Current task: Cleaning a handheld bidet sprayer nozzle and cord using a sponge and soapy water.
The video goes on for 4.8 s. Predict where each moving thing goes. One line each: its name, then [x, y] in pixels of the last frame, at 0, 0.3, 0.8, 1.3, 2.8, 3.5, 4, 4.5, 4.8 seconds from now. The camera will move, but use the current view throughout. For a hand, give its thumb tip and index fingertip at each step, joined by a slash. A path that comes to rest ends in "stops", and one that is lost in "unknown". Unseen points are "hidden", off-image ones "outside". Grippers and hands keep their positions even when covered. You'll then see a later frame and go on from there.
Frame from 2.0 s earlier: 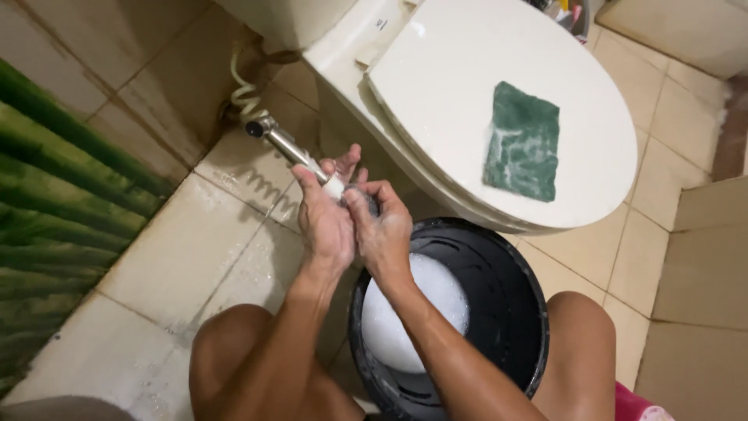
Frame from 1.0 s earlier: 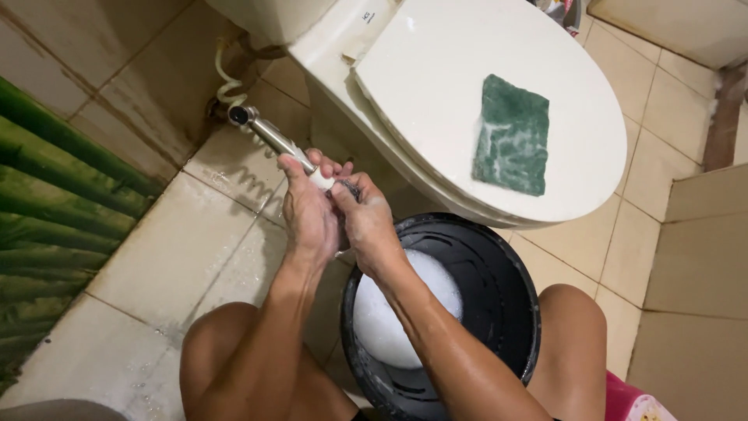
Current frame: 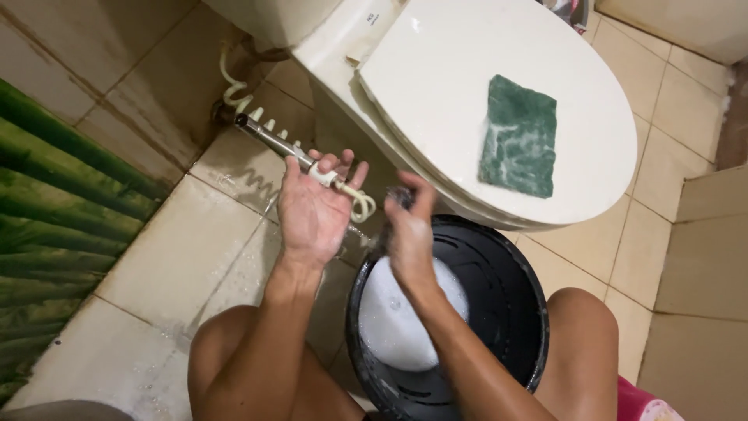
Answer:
chrome bidet sprayer with coiled hose: [284, 147] [292, 147] [372, 204] [410, 295] [381, 289] [381, 280] [382, 287] [378, 287] [375, 289]
gray steel wool scrubber: [397, 205] [397, 260] [400, 229] [438, 265] [399, 244] [423, 259] [394, 219] [386, 225] [404, 219]
left hand: [287, 155]/[314, 160] [301, 156]/[324, 156] [391, 210]/[387, 189] [417, 260]/[419, 254] [390, 247]/[386, 232] [404, 250]/[392, 231] [388, 242]/[378, 226] [389, 246]/[378, 230] [387, 244]/[387, 229]
right hand: [399, 203]/[401, 184] [405, 263]/[391, 250] [379, 221]/[383, 205] [413, 262]/[429, 240] [399, 203]/[399, 206] [408, 273]/[413, 257] [394, 211]/[396, 211] [378, 223]/[392, 222] [395, 215]/[403, 219]

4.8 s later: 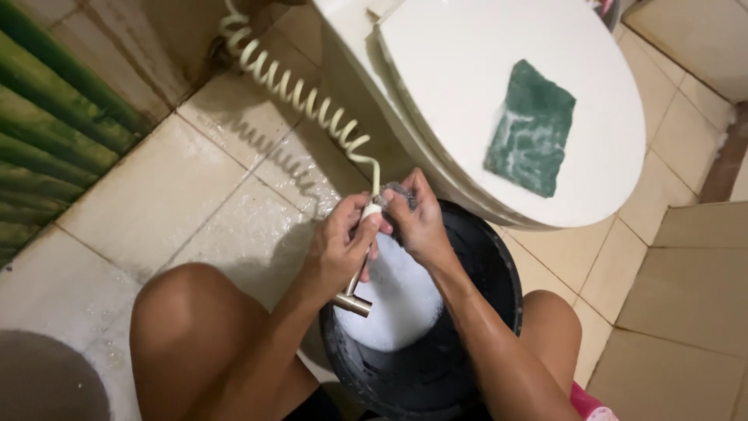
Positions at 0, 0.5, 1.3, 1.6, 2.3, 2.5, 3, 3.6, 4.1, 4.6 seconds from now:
gray steel wool scrubber: [399, 196] [389, 206] [386, 194] [397, 209] [384, 198] [397, 215] [389, 199] [385, 199] [403, 219] [410, 217]
left hand: [378, 218]/[380, 203] [381, 224]/[378, 204] [379, 222]/[372, 217] [375, 218]/[375, 203] [379, 229]/[373, 211] [375, 218]/[372, 212] [379, 224]/[382, 218] [380, 228]/[380, 219] [377, 229]/[383, 227] [388, 227]/[384, 219]
right hand: [391, 191]/[398, 197] [379, 198]/[389, 199] [372, 189]/[390, 195] [379, 198]/[395, 199] [369, 197]/[387, 197] [391, 187]/[389, 192] [374, 198]/[390, 201] [372, 200]/[391, 200] [383, 201]/[398, 199] [395, 199]/[397, 194]

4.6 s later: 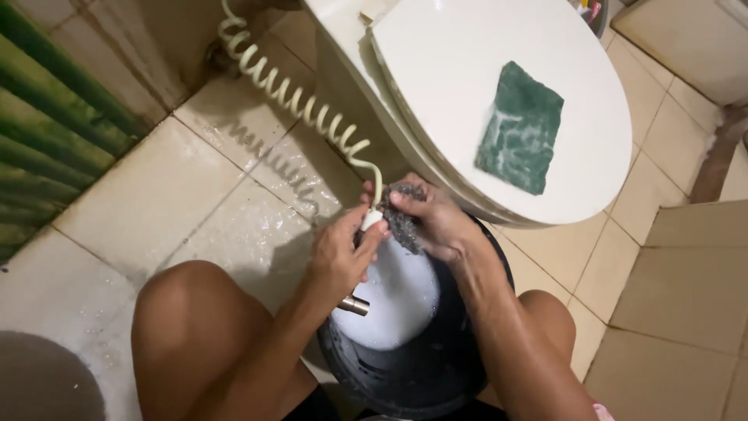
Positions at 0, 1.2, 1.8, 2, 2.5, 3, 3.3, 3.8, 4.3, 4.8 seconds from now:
chrome bidet sprayer with coiled hose: [358, 264] [356, 263] [362, 260] [380, 268] [366, 267] [360, 262] [361, 260] [367, 261] [360, 247] [357, 256]
gray steel wool scrubber: [403, 215] [395, 220] [397, 222] [406, 216] [407, 221] [385, 208] [397, 222] [402, 212] [398, 210] [389, 215]
left hand: [382, 226]/[378, 218] [383, 229]/[367, 216] [369, 217]/[369, 218] [369, 223]/[381, 220] [366, 229]/[389, 221] [376, 232]/[375, 217] [378, 228]/[388, 229] [380, 226]/[384, 220] [372, 214]/[383, 215] [373, 226]/[384, 212]
right hand: [389, 198]/[391, 193] [376, 210]/[393, 209] [395, 201]/[389, 201] [404, 193]/[399, 194] [410, 197]/[400, 202] [375, 201]/[392, 207] [382, 203]/[398, 207] [389, 201]/[401, 207] [409, 196]/[407, 202] [381, 203]/[394, 206]

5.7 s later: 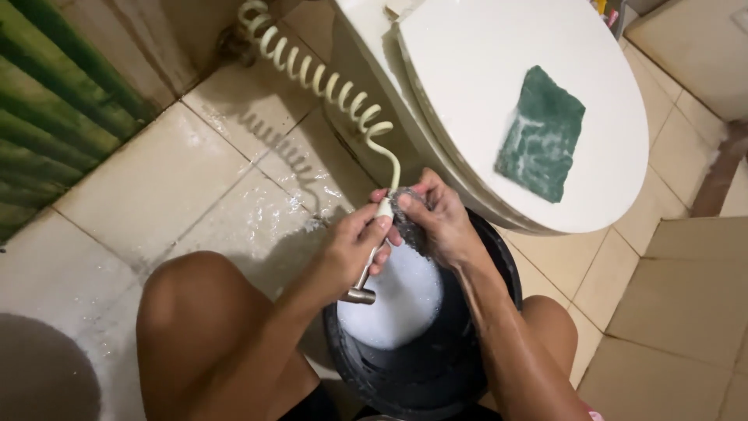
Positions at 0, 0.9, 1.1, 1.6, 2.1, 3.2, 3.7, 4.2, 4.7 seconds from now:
chrome bidet sprayer with coiled hose: [369, 257] [366, 256] [367, 255] [367, 254] [385, 259] [379, 247] [370, 243] [377, 246] [370, 253]
gray steel wool scrubber: [408, 218] [409, 221] [409, 222] [433, 207] [430, 214] [420, 226] [399, 229] [423, 219] [411, 204]
left hand: [389, 222]/[401, 226] [382, 221]/[396, 222] [384, 220]/[396, 218] [367, 206]/[398, 222] [384, 218]/[407, 228] [381, 216]/[397, 246] [384, 218]/[380, 244] [375, 203]/[396, 214] [380, 212]/[388, 225]
right hand: [400, 196]/[412, 198] [398, 198]/[408, 198] [404, 196]/[398, 201] [435, 188]/[424, 182] [436, 195]/[427, 193] [417, 185]/[372, 203] [386, 187]/[371, 210] [428, 192]/[414, 191] [401, 195]/[395, 191]

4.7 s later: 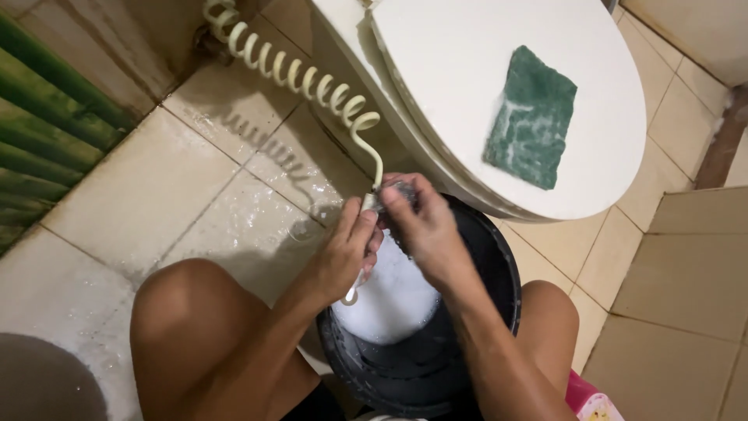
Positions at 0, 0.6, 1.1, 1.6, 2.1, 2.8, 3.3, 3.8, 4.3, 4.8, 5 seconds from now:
gray steel wool scrubber: [399, 201] [389, 204] [386, 205] [381, 216] [377, 204] [377, 206] [375, 199] [374, 186] [369, 189] [366, 207] [373, 190]
left hand: [367, 211]/[377, 223] [367, 210]/[368, 192] [355, 200]/[370, 215] [366, 225]/[371, 242] [366, 223]/[367, 242] [362, 218]/[366, 237] [362, 216]/[365, 236] [361, 212]/[367, 229] [358, 212]/[365, 229] [361, 213]/[361, 224] [363, 218]/[364, 236]
right hand: [388, 193]/[383, 189] [373, 191]/[389, 198] [392, 188]/[384, 188] [374, 215]/[380, 199] [374, 202]/[378, 192] [370, 200]/[374, 192] [370, 196]/[375, 189] [371, 186]/[375, 180] [365, 185]/[369, 181] [367, 204]/[370, 195] [371, 191]/[375, 184]

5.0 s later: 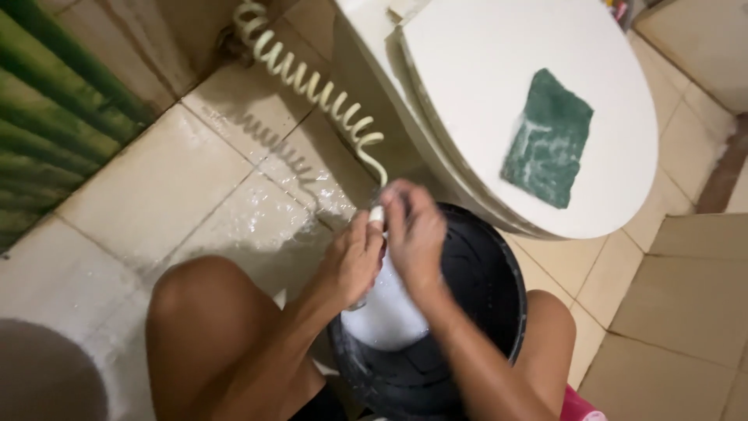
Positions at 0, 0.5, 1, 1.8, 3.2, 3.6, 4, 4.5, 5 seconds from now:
chrome bidet sprayer with coiled hose: [366, 261] [364, 265] [367, 269] [380, 268] [359, 264] [367, 269] [356, 278] [372, 278] [374, 276]
gray steel wool scrubber: [390, 199] [391, 213] [393, 218] [432, 198] [372, 202] [386, 210] [401, 207] [400, 206] [406, 224]
left hand: [378, 226]/[378, 243] [380, 232]/[375, 230] [384, 235]/[376, 230] [386, 225]/[403, 240] [380, 232]/[368, 230] [388, 238]/[376, 246] [373, 238]/[360, 239] [391, 242]/[374, 229] [395, 232]/[378, 223]
right hand: [389, 200]/[392, 193] [392, 207]/[393, 199] [389, 212]/[394, 206] [433, 200]/[441, 183] [383, 205]/[383, 194] [396, 212]/[394, 202] [401, 203]/[407, 191] [400, 203]/[401, 192] [420, 223]/[416, 215]

